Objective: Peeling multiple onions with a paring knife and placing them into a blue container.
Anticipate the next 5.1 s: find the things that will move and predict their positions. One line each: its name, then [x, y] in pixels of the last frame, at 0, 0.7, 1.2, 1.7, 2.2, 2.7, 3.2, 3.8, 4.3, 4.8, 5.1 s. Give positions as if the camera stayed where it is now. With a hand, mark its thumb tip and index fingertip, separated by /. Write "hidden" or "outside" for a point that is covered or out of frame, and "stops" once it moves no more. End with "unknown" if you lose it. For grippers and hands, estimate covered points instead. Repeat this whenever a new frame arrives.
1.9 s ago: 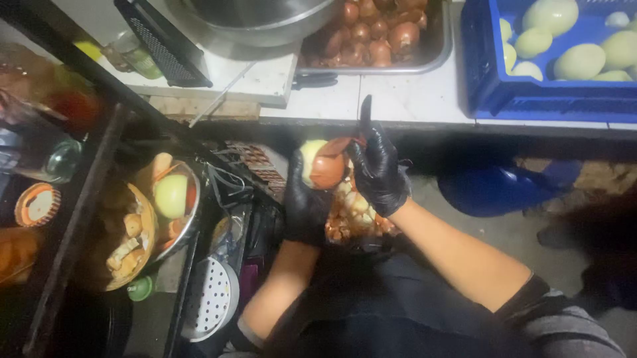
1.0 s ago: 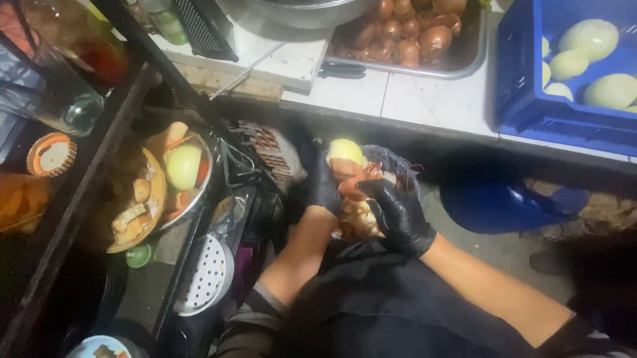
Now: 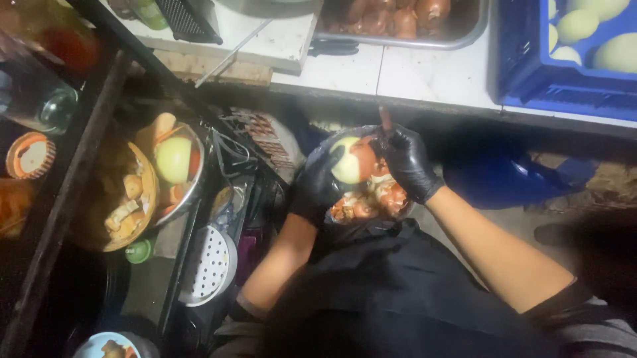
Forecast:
large onion: [351, 160] [364, 172] [361, 171] [378, 169] [619, 57] outside stops
small onion: [404, 23] [404, 23] [404, 23] [404, 23] [404, 23] [404, 23] [408, 35] [413, 49] [420, 92] [404, 100] [406, 101]
paring knife: [386, 127] [368, 141] [398, 133] hidden hidden hidden hidden [524, 113] [494, 125] [457, 139] [430, 149]
left hand: [338, 152]/[350, 137] [372, 172]/[375, 158] [354, 176]/[355, 160] [372, 191]/[365, 152] [356, 175]/[354, 166] [385, 81]/[374, 62] [386, 85]/[381, 74] [403, 64]/[395, 45] [395, 96]/[409, 90] [378, 95]/[398, 92] [378, 101]/[402, 94]
right hand: [372, 144]/[369, 136] [376, 136]/[374, 133] [398, 140]/[396, 141] [377, 172]/[376, 148] [586, 74]/[626, 46] [581, 120]/[588, 104] [559, 121]/[566, 102] [540, 103]/[564, 66] [434, 118]/[428, 77] [435, 144]/[434, 102] [427, 141]/[427, 92]

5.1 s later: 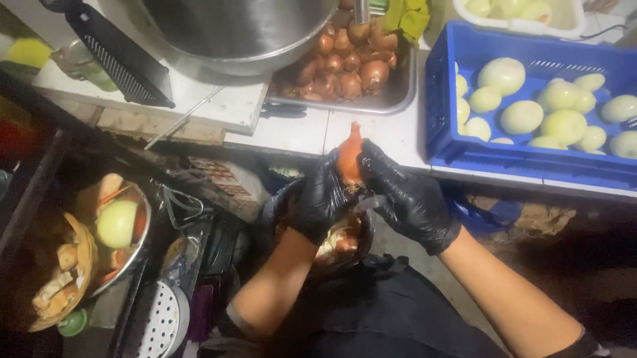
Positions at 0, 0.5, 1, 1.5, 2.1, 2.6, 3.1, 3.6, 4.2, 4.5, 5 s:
small onion: [351, 159] [354, 164] [357, 165] [360, 170] hidden hidden hidden hidden hidden [332, 200] [317, 220]
paring knife: [374, 202] [388, 151] [377, 148] [394, 149] [391, 214] [399, 185] [401, 189] [393, 174] [358, 181] [356, 184] hidden
left hand: [333, 150]/[357, 143] [335, 153]/[354, 149] [353, 171]/[357, 155] [345, 160]/[362, 150] unknown
right hand: [372, 193]/[369, 152] [389, 162]/[393, 160] [374, 165]/[376, 149] [379, 170]/[380, 155] [391, 232]/[378, 223] [394, 180]/[374, 181] [393, 184]/[382, 190] [399, 183]/[384, 182] [343, 215]/[351, 184] [346, 208]/[345, 199] [351, 202]/[344, 207]

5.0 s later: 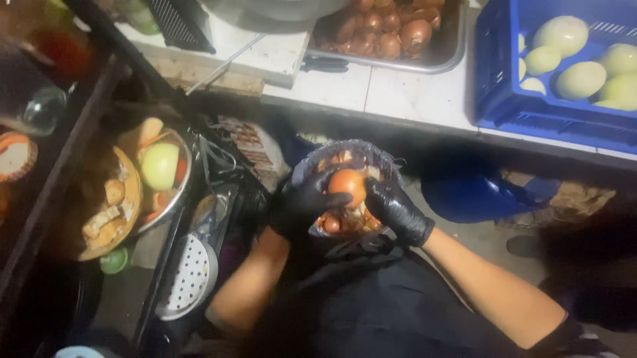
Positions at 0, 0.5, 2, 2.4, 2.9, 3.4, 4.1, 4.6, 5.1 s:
small onion: [346, 187] [341, 194] [332, 176] [304, 168] [302, 172] [327, 178] [333, 176] [320, 167] [310, 159]
left hand: [348, 193]/[351, 162] [337, 190]/[328, 164] [323, 178]/[325, 157] [290, 162]/[294, 168] [304, 155]/[314, 162] [312, 159]/[329, 158] [327, 162]/[336, 152] [326, 172]/[327, 151] [301, 150]/[313, 145]
right hand: [370, 180]/[362, 185] [358, 176]/[351, 172] [347, 203]/[353, 201] [362, 191]/[369, 195] [366, 150]/[356, 144] [334, 183]/[331, 148] [341, 182]/[347, 175] [345, 207]/[349, 209] [352, 164]/[339, 147]

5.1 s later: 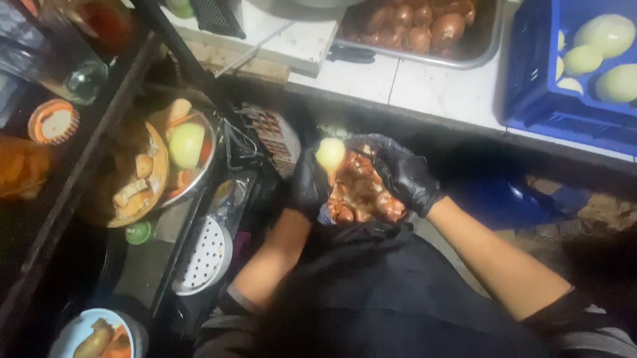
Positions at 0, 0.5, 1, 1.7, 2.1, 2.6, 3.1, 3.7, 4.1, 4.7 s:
small onion: [330, 156] [348, 168] [353, 178] [355, 166] [352, 160] [334, 161] [339, 165] [338, 165] [339, 163] [350, 156]
paring knife: hidden hidden [361, 160] hidden hidden [388, 175] [419, 148] [464, 108] [446, 101] [415, 90]
left hand: [322, 147]/[334, 142] [334, 150]/[348, 145] [346, 156]/[360, 155] [348, 151]/[361, 148] [338, 145]/[349, 148] [322, 148]/[337, 149] [329, 155]/[336, 151] [328, 156]/[338, 153] [330, 156]/[343, 158] [337, 152]/[351, 141]
right hand: [373, 161]/[361, 143] [359, 180]/[358, 142] [354, 196]/[352, 147] [364, 166]/[363, 163] [379, 186]/[378, 179] [388, 184]/[394, 179] [396, 156]/[401, 155] [466, 126]/[471, 124] [454, 104]/[445, 130] [433, 108]/[429, 92]

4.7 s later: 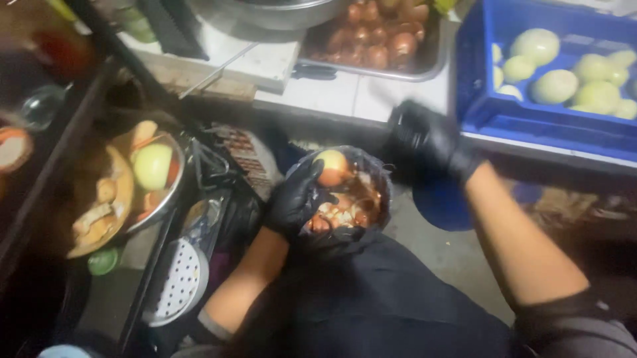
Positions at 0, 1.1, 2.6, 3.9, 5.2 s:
small onion: [331, 168] [333, 160] [339, 179] [329, 172] [306, 187]
paring knife: [388, 101] hidden [351, 171] hidden [392, 187]
left hand: [318, 164]/[332, 154] [331, 155]/[335, 145] [327, 159]/[339, 154] [314, 158]/[326, 157] [319, 187]/[312, 176]
right hand: [406, 118]/[401, 102] [342, 177]/[344, 167] [347, 181]/[348, 173] [346, 175]/[347, 154] [399, 188]/[395, 186]

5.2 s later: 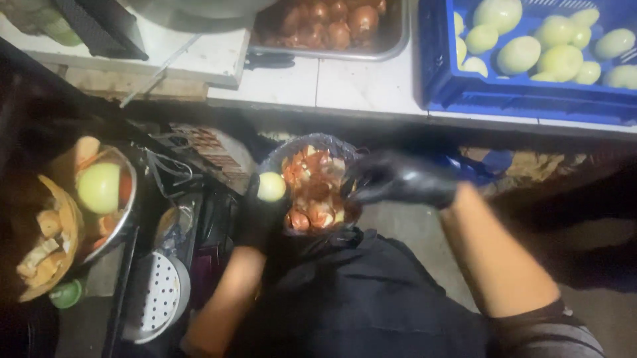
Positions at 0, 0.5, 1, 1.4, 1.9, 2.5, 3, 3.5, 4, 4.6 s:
small onion: [271, 186] [320, 182] [478, 160] [634, 59] [609, 57] [609, 57] [609, 57] hidden hidden hidden
large brown onion with loose skin: [363, 20] [363, 20] [363, 20] [363, 20] [365, 50] [370, 38] [376, 101] [392, 178] [354, 171] [319, 171]
paring knife: [353, 187] [398, 161] [488, 146] outside [619, 171] [597, 145] [474, 145] [416, 187] [382, 203] hidden
left hand: [285, 185]/[277, 172] [318, 190]/[319, 176] [374, 147]/[385, 133] [344, 57]/[357, 55] [371, 54]/[362, 43] [373, 45]/[366, 30] [382, 102]/[362, 81] [365, 169]/[359, 157] [328, 197]/[327, 182] [314, 175]/[314, 157]
right hand: [360, 188]/[358, 184] [386, 172]/[380, 156] [471, 168]/[482, 132] [616, 69]/outside [621, 162]/[623, 163] [603, 162]/[596, 166] [469, 160]/[452, 145] [406, 163]/[386, 164] [375, 171]/[365, 169] [334, 179]/[337, 152]

